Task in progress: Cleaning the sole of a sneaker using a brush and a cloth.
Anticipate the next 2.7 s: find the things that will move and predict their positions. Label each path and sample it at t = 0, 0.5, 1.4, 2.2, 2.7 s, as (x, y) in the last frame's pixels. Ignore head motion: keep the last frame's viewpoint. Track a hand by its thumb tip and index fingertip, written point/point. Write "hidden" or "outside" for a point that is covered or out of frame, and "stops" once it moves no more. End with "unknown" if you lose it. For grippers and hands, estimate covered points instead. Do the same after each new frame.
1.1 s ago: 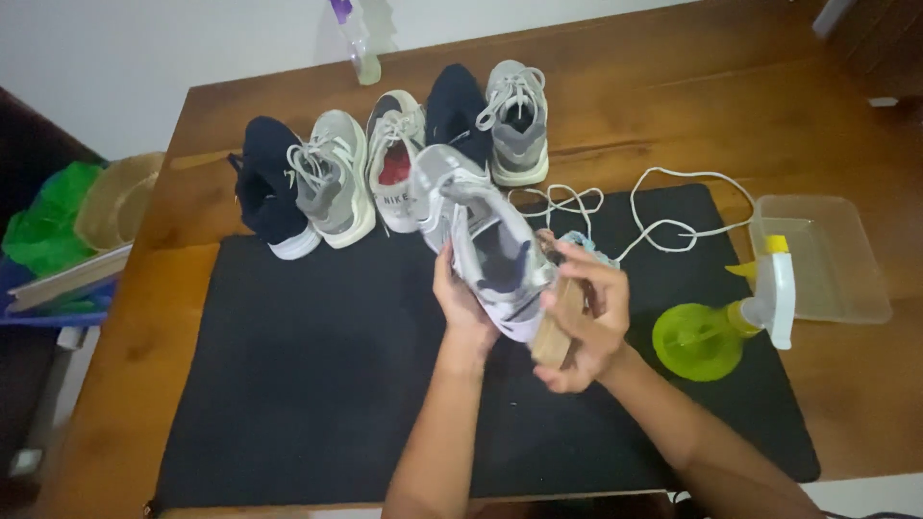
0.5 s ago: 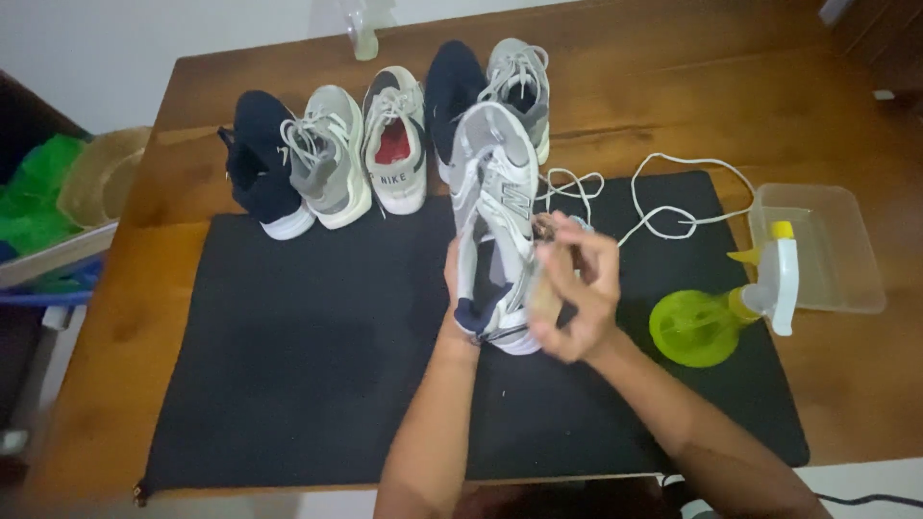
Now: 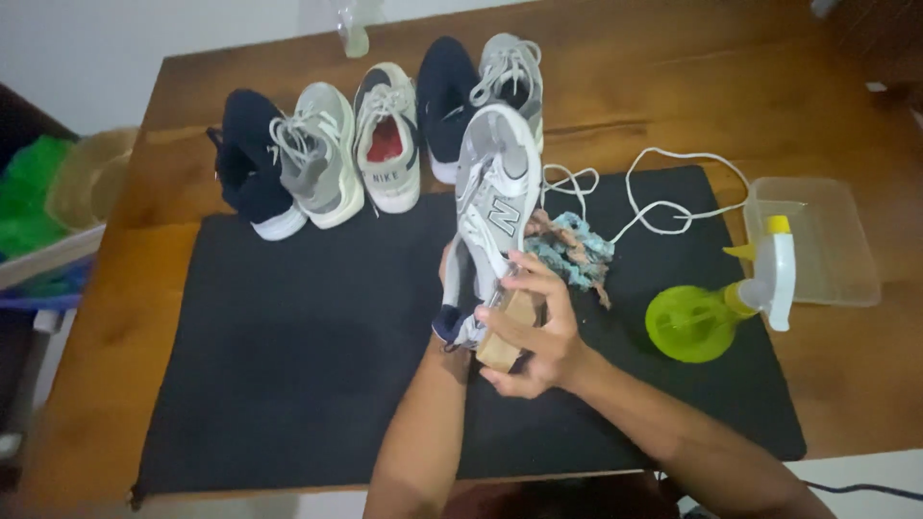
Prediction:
white and grey New Balance sneaker: (487, 225) (495, 230) (501, 231) (495, 228) (506, 229)
wooden shoe brush: (506, 329) (535, 305) (522, 325) (523, 312) (538, 268)
left hand: (485, 247)/(473, 240) (483, 256)/(478, 249) (476, 238)/(488, 239) (470, 241)/(478, 245) (476, 236)/(495, 235)
right hand: (487, 372)/(483, 313) (507, 351)/(508, 293) (494, 355)/(500, 302) (498, 349)/(493, 294) (511, 299)/(516, 253)

